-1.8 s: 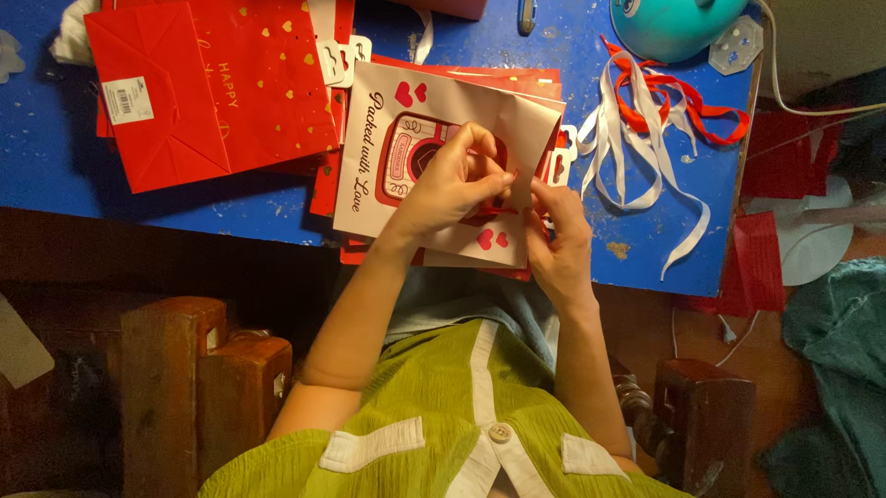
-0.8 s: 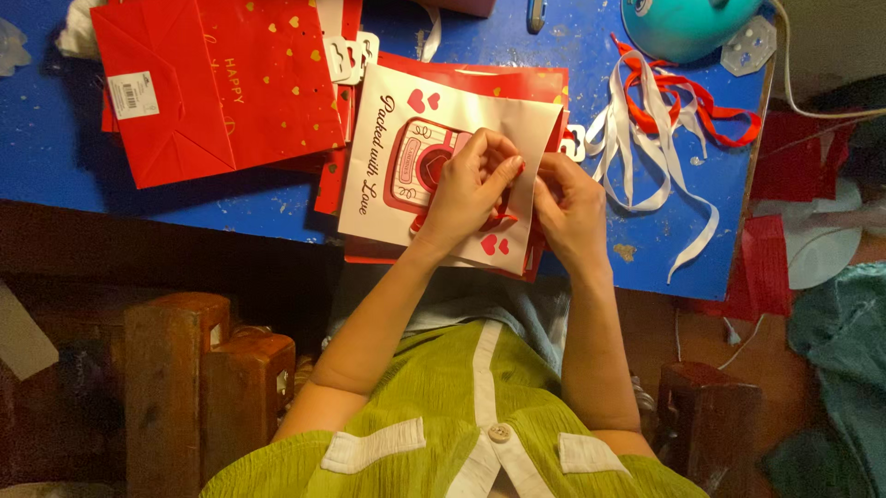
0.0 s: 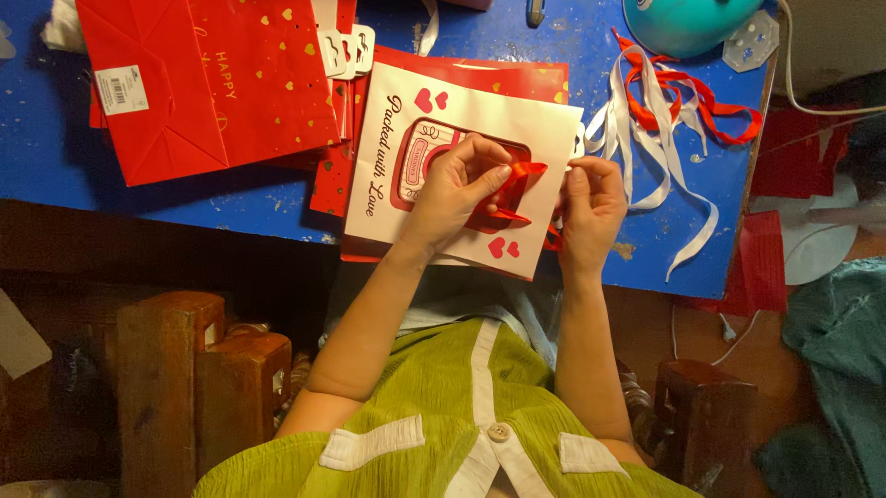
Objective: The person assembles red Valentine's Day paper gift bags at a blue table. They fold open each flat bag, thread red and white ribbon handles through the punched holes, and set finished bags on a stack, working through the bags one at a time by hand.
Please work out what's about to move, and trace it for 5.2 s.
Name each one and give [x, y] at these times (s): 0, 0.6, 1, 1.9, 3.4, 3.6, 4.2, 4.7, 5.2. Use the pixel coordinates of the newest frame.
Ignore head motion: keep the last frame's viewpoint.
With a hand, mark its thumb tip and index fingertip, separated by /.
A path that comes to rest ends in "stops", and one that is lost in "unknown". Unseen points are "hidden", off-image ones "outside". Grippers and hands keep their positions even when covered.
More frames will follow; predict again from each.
red ribbon: [512, 187] [508, 187] [512, 185] [516, 181] [515, 181] [527, 176] [532, 173] [567, 167] [569, 182]
left hand: [506, 168]/[507, 161] [498, 175]/[501, 166] [504, 179]/[502, 166] [502, 171]/[504, 162] [500, 167]/[503, 148] [510, 172]/[511, 152] [516, 176]/[527, 167] [534, 187]/[524, 160] [531, 205]/[512, 146]
right hand: [572, 170]/[574, 163] [537, 179]/[549, 160] [566, 173]/[572, 165] [581, 164]/[583, 165] [593, 170]/[593, 168] [595, 169]/[606, 154] [582, 171]/[589, 163] [609, 169]/[606, 162] [641, 178]/[636, 158]

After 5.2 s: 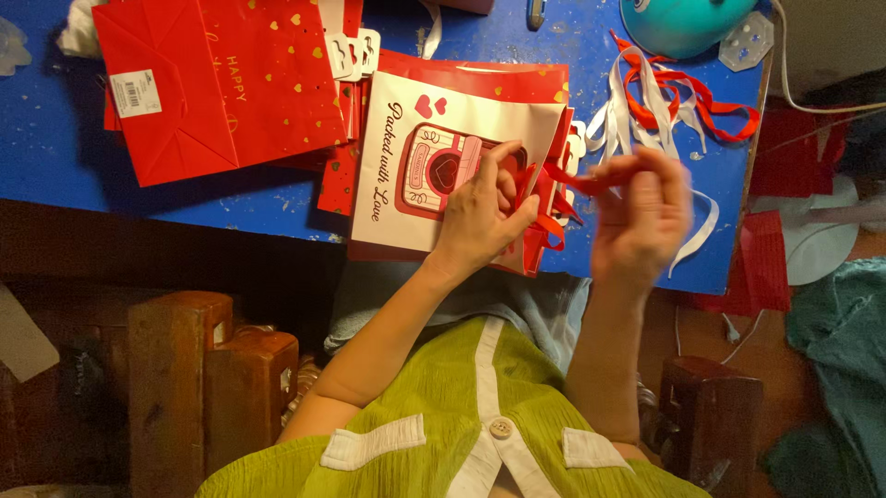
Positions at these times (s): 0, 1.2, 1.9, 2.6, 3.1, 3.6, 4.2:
white 'Packed with Love' gift bag: [454, 173] [442, 176] [454, 183] [460, 193] [469, 191] [447, 184] [461, 208]
red gift bag with gold hearts: [221, 80] [221, 80] [221, 80] [221, 80] [221, 80] [228, 79] [346, 136]
red ribbon: [570, 180] [547, 230] [538, 220] [528, 207] [538, 169] stops
left hand: [533, 203]/[514, 145] [502, 197]/[482, 131] [500, 196]/[490, 136] [502, 196]/[500, 147] [536, 200]/[524, 141] [413, 132]/[400, 98] [415, 158]/[409, 118]
right hand: [642, 174]/[637, 155] [616, 212]/[613, 168] [562, 228]/[570, 184] [537, 213]/[517, 174] [640, 203]/[617, 158] [468, 224]/[478, 172] [461, 222]/[475, 166]

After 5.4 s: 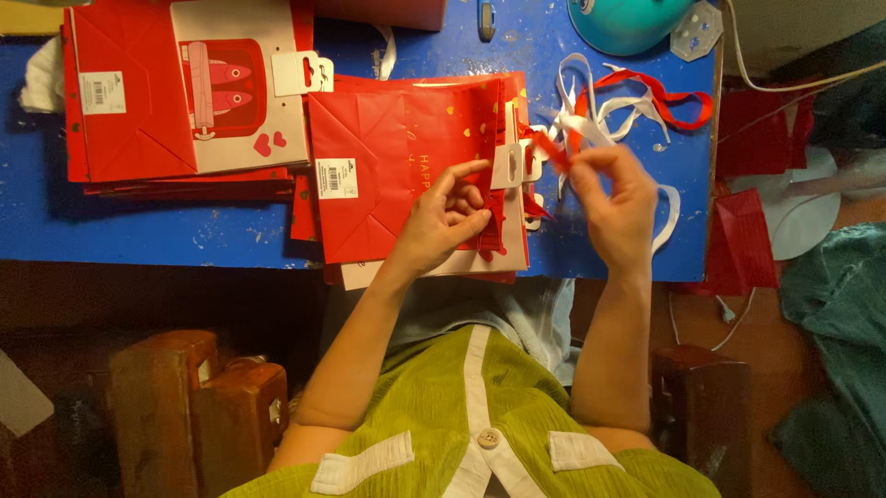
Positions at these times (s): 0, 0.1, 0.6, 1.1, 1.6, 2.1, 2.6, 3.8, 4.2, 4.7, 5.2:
red ribbon: [556, 149] [559, 152] [557, 176] [563, 167] [566, 150] [567, 155] [568, 156] [562, 163] [495, 192] [472, 188] [470, 200]
bunch of white ribbons: [609, 131] [600, 149] stops
left hand: [487, 217]/[485, 166] [486, 216]/[485, 165] [488, 213]/[486, 162] [495, 213]/[492, 166] [487, 210]/[487, 169] [480, 214]/[485, 168] [487, 201]/[492, 190] [487, 192]/[485, 189] [460, 173]/[460, 174] [486, 189]/[474, 184] [496, 203]/[488, 175]
right hand: [578, 165]/[579, 159] [571, 187]/[570, 177] [560, 129]/[565, 115] [566, 158]/[572, 124] [517, 187]/[518, 183] [509, 200]/[509, 195] [508, 202]/[506, 193] [510, 204]/[514, 193] stops

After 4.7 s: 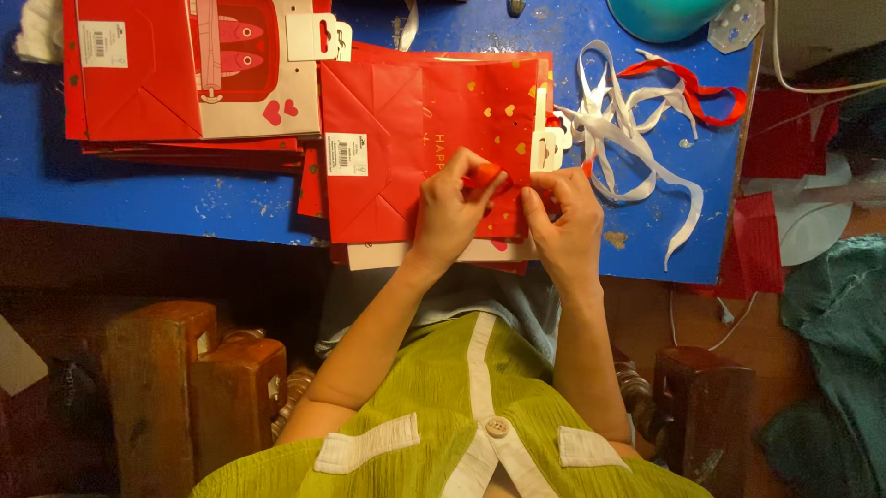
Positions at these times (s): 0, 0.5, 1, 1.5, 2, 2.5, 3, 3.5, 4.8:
red ribbon: [487, 174] [485, 186] [451, 184] [493, 197] [461, 186] [458, 139] [468, 155] [469, 185] [478, 207]
left hand: [501, 175]/[488, 170] [510, 191]/[504, 161] [493, 175]/[482, 181] [505, 188]/[504, 164] [485, 186]/[481, 146] [516, 173]/[506, 156] [504, 182]/[487, 181] [491, 177]/[474, 175] [498, 192]/[494, 182]
right hand: [526, 192]/[531, 182] [526, 191]/[531, 181] [526, 191]/[531, 182] [526, 190]/[529, 181] [533, 186]/[529, 179] [536, 188]/[531, 182] [520, 208]/[522, 181] [508, 181]/[510, 174] [523, 202]/[522, 190]

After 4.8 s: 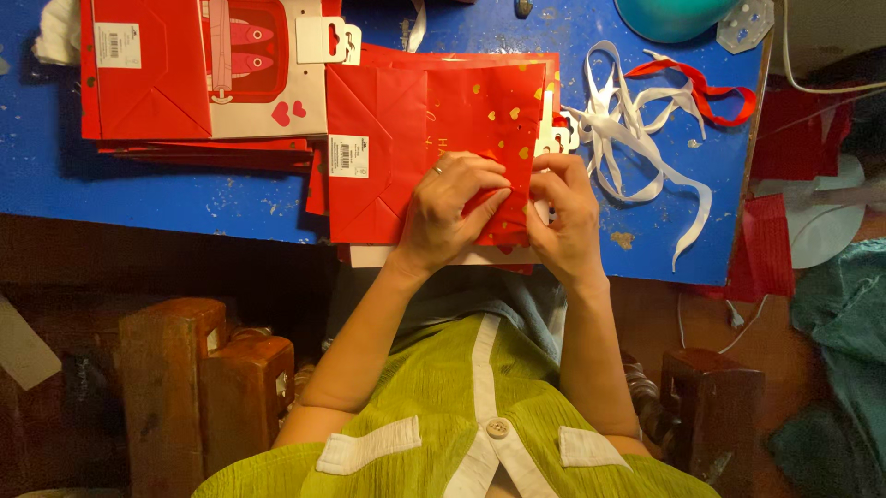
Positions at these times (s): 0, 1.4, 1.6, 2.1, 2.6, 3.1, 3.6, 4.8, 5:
red gift bag with gold hearts: [432, 155] [455, 157] [457, 156] [457, 156] [454, 157] [451, 158] [456, 173] [455, 177] [454, 180]
red ribbon: [485, 208] [462, 164] [467, 156] [474, 183] [464, 146] [447, 152] [476, 157] [490, 213] [489, 213]
left hand: [504, 192]/[500, 182] [382, 173]/[366, 162] [397, 181]/[383, 177] [469, 184]/[463, 176] [424, 129]/[409, 118] [502, 194]/[486, 206] [462, 100]/[490, 90] [510, 179]/[523, 179] [509, 178]/[510, 194]
right hand: [529, 203]/[528, 191] [550, 186]/[561, 160] [538, 187]/[546, 165] [493, 191]/[473, 178] [507, 177]/[508, 152] [517, 203]/[532, 174] [525, 254]/[539, 232] [543, 196]/[562, 161] [536, 203]/[557, 164]

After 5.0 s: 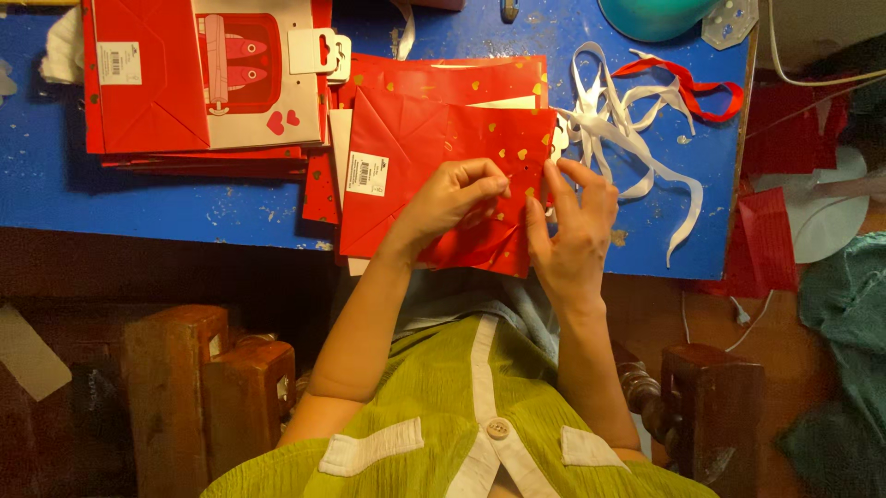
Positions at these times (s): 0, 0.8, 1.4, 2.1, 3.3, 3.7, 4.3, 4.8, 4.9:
red ribbon: [485, 214] [492, 218] [502, 193] [502, 194] [487, 167] [501, 154] [510, 170] [510, 180] [512, 169]
left hand: [503, 179]/[505, 195] [506, 164]/[503, 184] [502, 161]/[502, 179] [502, 168]/[508, 185] [451, 137]/[475, 140] [465, 145]/[485, 152] [484, 155]/[504, 170] [488, 161]/[506, 177] [490, 164]/[512, 176]
right hand: [530, 202]/[549, 164] [531, 180]/[524, 160] [553, 169]/[550, 165] [539, 179]/[538, 169] [557, 167]/[559, 162] [540, 182]/[540, 169] [543, 189]/[553, 160] [548, 172]/[553, 164] [542, 179]/[549, 163]

